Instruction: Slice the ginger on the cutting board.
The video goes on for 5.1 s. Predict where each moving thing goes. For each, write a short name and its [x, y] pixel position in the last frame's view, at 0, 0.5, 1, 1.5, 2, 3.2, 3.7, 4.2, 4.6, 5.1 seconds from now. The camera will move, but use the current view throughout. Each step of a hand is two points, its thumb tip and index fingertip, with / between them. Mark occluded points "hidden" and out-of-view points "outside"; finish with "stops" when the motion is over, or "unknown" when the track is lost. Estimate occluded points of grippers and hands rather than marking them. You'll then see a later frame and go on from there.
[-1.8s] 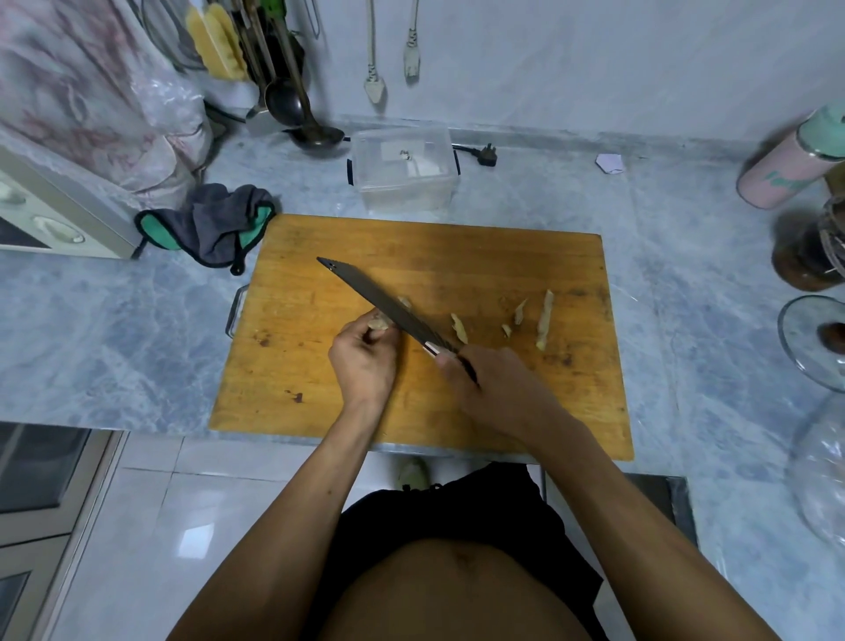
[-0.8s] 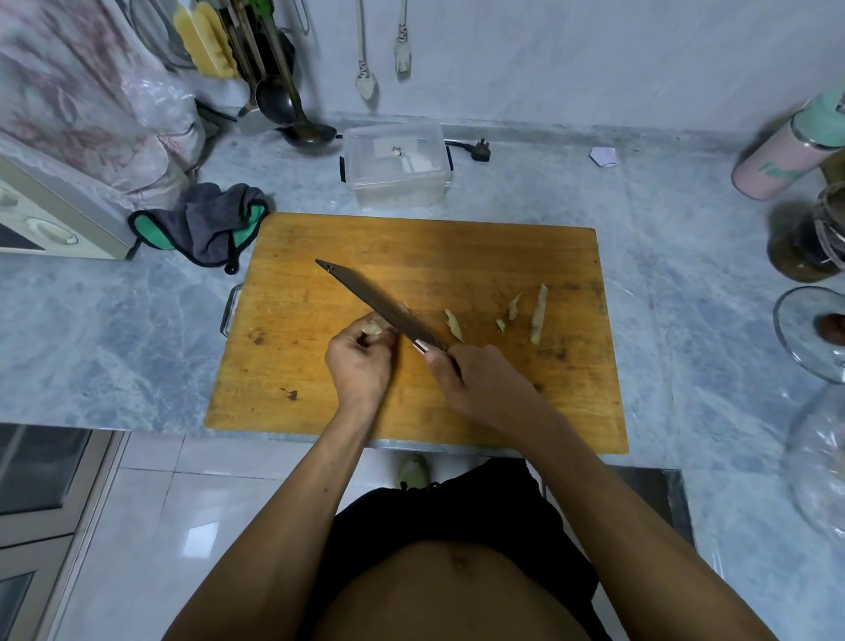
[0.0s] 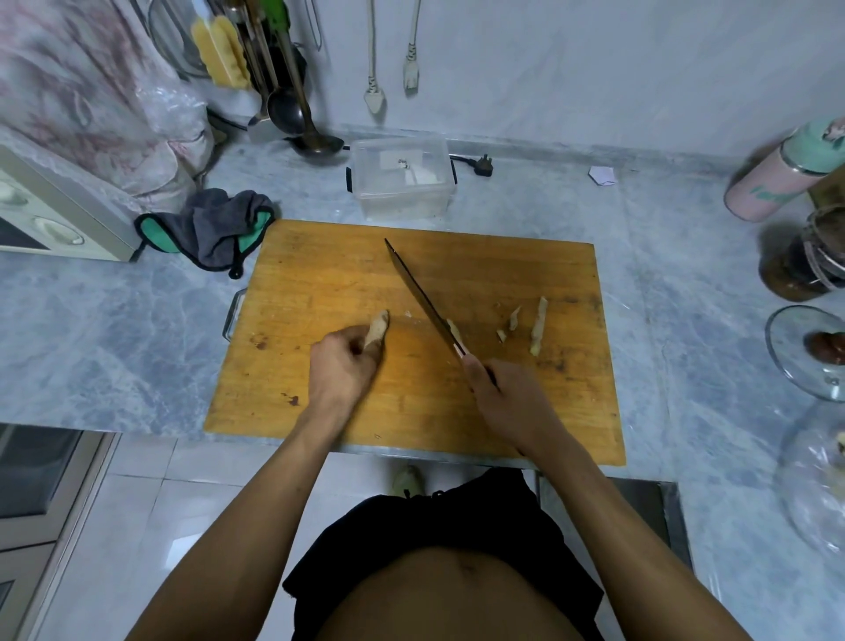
dark patterned kitchen knife: [434, 313] [378, 340] [372, 339] [401, 321] [414, 322] [445, 331] [452, 323] [442, 319] [424, 310] [417, 310]
piece of ginger root: [376, 330] [360, 348] [365, 359] [365, 349] [353, 332] [385, 326] [373, 337] [376, 327] [380, 322] [373, 322]
left hand: [377, 335]/[377, 337] [352, 338]/[358, 338] [364, 353]/[371, 351] [348, 360]/[359, 348] [345, 338]/[334, 338] [387, 346]/[384, 336] [372, 353]/[361, 332] [363, 336]/[366, 326] [376, 332]/[380, 317] [375, 343]/[383, 313]
right hand: [463, 356]/[475, 397] [420, 372]/[442, 402] [412, 372]/[437, 399] [435, 354]/[456, 390] [445, 347]/[449, 394] [473, 349]/[470, 402] [476, 345]/[479, 398] [466, 336]/[479, 383] [451, 324]/[468, 370] [449, 320]/[461, 369]

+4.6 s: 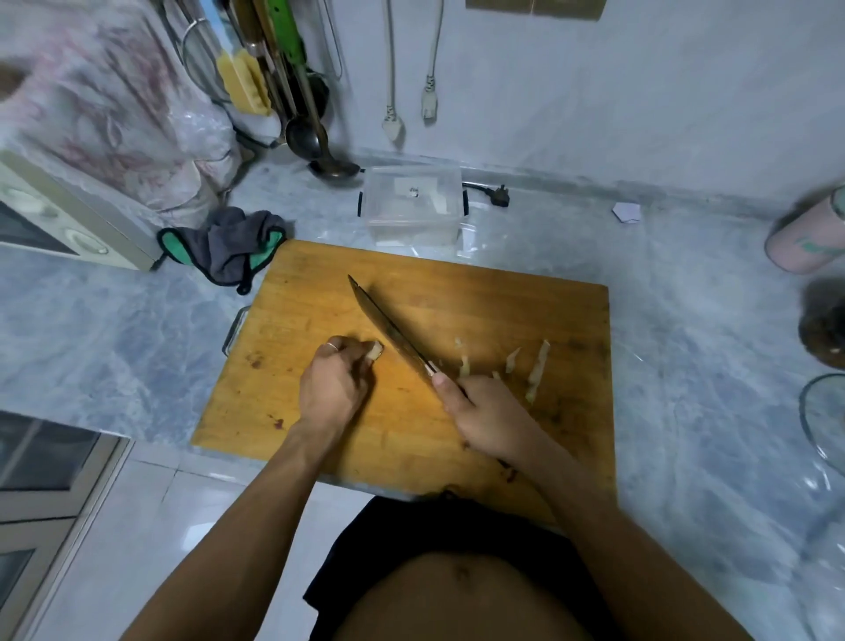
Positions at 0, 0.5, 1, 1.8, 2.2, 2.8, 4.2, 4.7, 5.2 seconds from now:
dark patterned kitchen knife: [408, 349] [400, 349] [393, 347] [390, 344] [412, 359] [461, 330] [416, 342] [399, 351] [398, 354]
piece of ginger root: [371, 353] [364, 352] [364, 351] [364, 351] [357, 360] [317, 378] [363, 369] [374, 358] [370, 358]
left hand: [365, 363]/[372, 347] [363, 374]/[375, 343] [359, 369]/[371, 336] [363, 377]/[371, 344] [346, 380]/[359, 346] [391, 349]/[394, 343] [355, 395]/[360, 371] [365, 381]/[376, 355] [361, 387]/[375, 359]
right hand: [433, 367]/[449, 416] [430, 364]/[442, 413] [423, 360]/[442, 418] [415, 361]/[432, 415] [439, 373]/[449, 425] [494, 352]/[498, 405] [446, 359]/[459, 408] [432, 368]/[456, 416] [431, 370]/[455, 422]

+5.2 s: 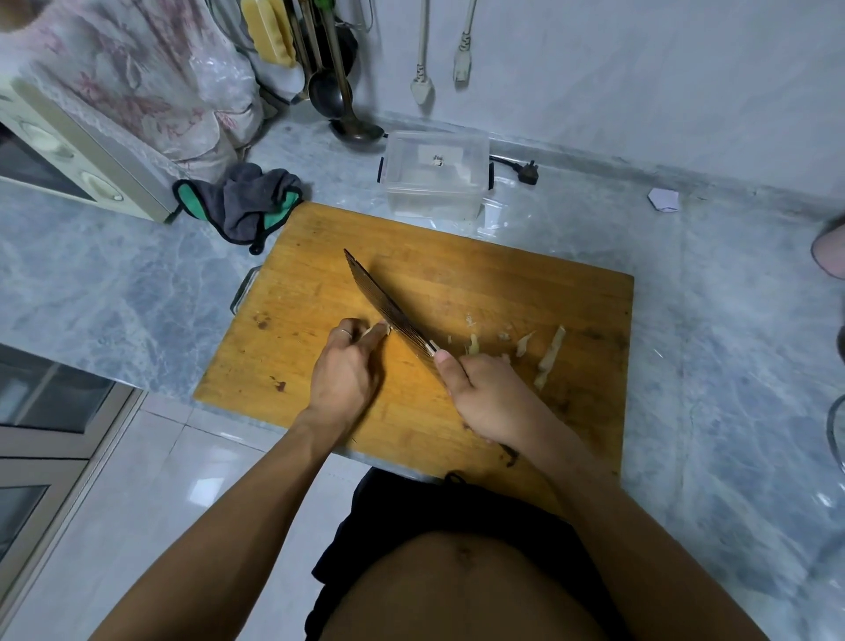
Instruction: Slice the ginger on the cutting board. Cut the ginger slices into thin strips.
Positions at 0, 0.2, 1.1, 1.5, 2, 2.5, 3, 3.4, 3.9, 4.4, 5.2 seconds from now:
dark patterned kitchen knife: [405, 325] [391, 322] [456, 311] [513, 360] [535, 320] [520, 312] [475, 347] [527, 357] [500, 357] [466, 341] [431, 311]
piece of ginger root: [378, 329] [378, 329] [351, 343] [336, 351] [336, 351] [336, 351] [336, 351] [336, 351] [336, 351] [357, 341] [352, 330]
ginger peel scraps: [473, 345] [473, 345] [473, 345] [473, 345] [473, 345] [473, 345] [524, 349] [526, 349] [529, 349] [514, 344] [514, 344]
left hand: [366, 358]/[382, 331] [366, 367]/[381, 327] [354, 306]/[365, 301] [480, 311]/[504, 305] [438, 298]/[448, 291] [400, 324]/[418, 312] [400, 355]/[413, 343] [411, 364]/[424, 354] [395, 365]/[408, 358] [341, 349]/[346, 334] [335, 343]/[343, 333]
right hand: [439, 344]/[459, 400] [422, 342]/[444, 393] [483, 354]/[512, 386] [515, 402]/[545, 398] [544, 370]/[568, 389] [546, 347]/[535, 394] [509, 373]/[493, 420] [552, 388]/[536, 439] [524, 380]/[508, 430] [483, 370]/[495, 418] [448, 341]/[472, 381]

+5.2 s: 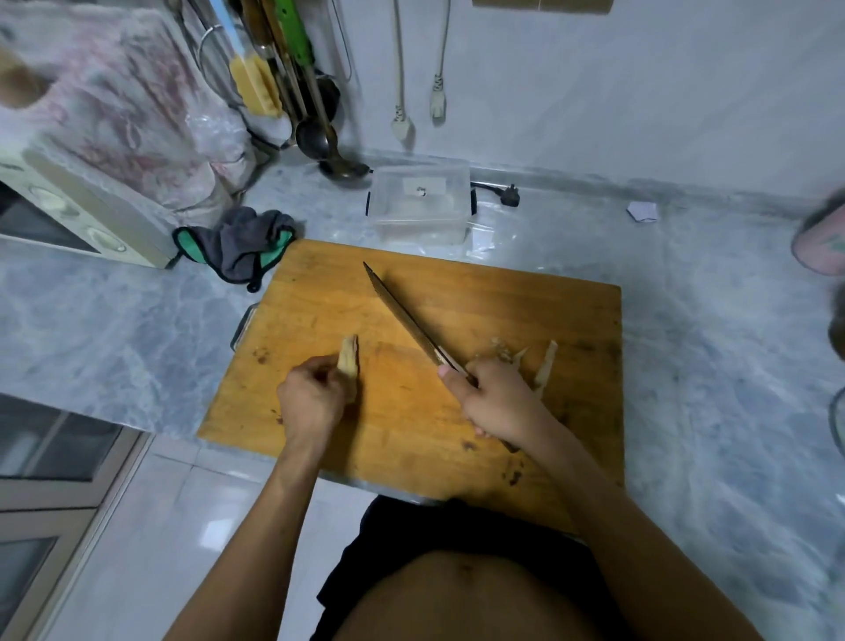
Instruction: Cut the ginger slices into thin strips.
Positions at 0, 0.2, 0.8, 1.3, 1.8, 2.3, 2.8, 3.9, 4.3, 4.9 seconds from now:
dark patterned kitchen knife: [421, 334] [414, 337] [421, 340] [399, 354] [398, 354] [414, 349] [393, 348] [396, 343] [383, 343] [378, 336]
piece of ginger root: [347, 358] [340, 357] [366, 364] [376, 356] [378, 361] [368, 381] [368, 366] [373, 346] stops
left hand: [332, 373]/[339, 362] [338, 371]/[332, 363] [370, 371]/[362, 368] [382, 355]/[371, 356] [383, 375]/[383, 359] [348, 399]/[367, 371] [366, 367]/[354, 355] [369, 345]/[357, 325] [367, 348]/[357, 327] [369, 349]/[366, 329]
right hand: [439, 363]/[466, 401] [437, 369]/[463, 401] [442, 355]/[454, 400] [422, 369]/[434, 414] [427, 367]/[435, 412] [439, 363]/[446, 409] [423, 367]/[435, 413] [431, 353]/[441, 404] [416, 362]/[432, 408] [409, 360]/[427, 408]

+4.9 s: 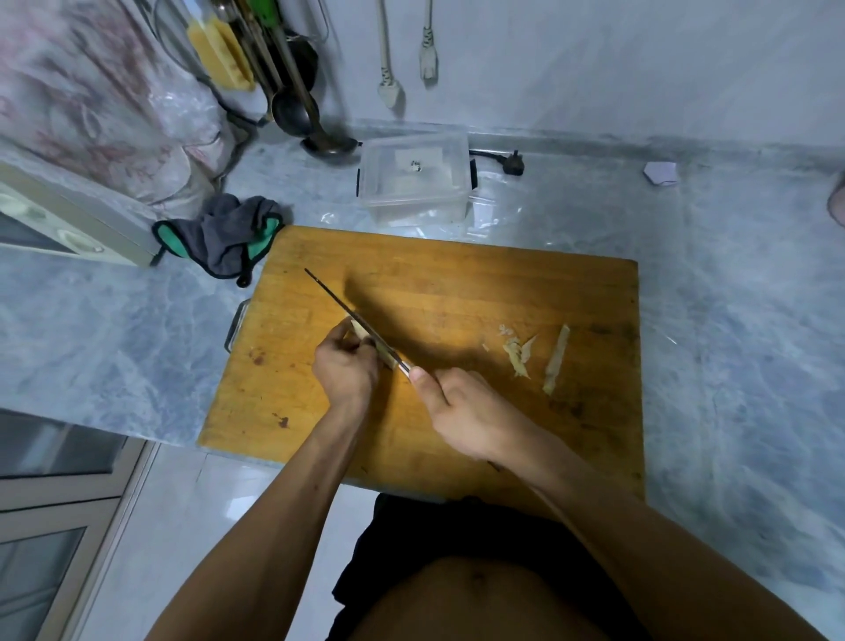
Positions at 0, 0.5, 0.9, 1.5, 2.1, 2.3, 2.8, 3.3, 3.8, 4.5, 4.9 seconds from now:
dark patterned kitchen knife: [376, 338] [378, 333] [383, 327] [382, 331] [386, 335] [375, 346] [376, 342] [376, 337] [363, 323] [366, 322] [381, 334]
right hand: [411, 363]/[433, 413] [414, 352]/[436, 413] [413, 341]/[429, 397] [410, 348]/[421, 396] [425, 361]/[453, 408] [415, 372]/[444, 414] [411, 370]/[438, 413] [407, 364]/[430, 413] [396, 349]/[420, 405] [396, 348]/[418, 403] [412, 360]/[433, 414]

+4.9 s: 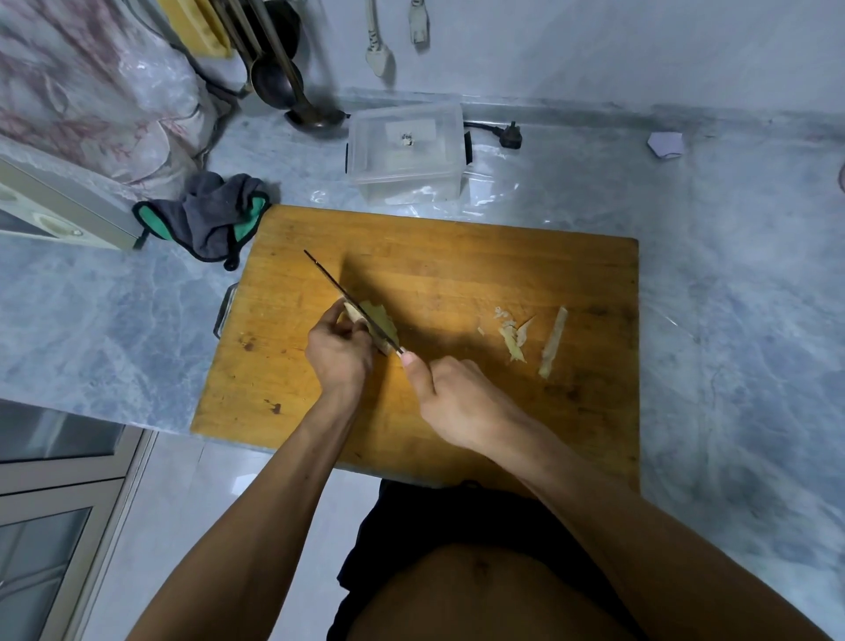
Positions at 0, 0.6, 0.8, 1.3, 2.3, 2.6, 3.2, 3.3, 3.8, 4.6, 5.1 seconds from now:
dark patterned kitchen knife: [371, 320] [363, 316] [375, 308] [372, 322] [351, 317] [350, 316] [342, 307] [349, 310] [370, 320] [367, 316] [364, 323]
right hand: [403, 347]/[425, 402] [392, 342]/[411, 396] [412, 328]/[431, 396] [411, 338]/[436, 404] [383, 343]/[412, 401] [383, 342]/[410, 402] [372, 333]/[399, 391] [379, 337]/[408, 394] [399, 338]/[430, 399] [400, 338]/[426, 400] [399, 349]/[427, 406]

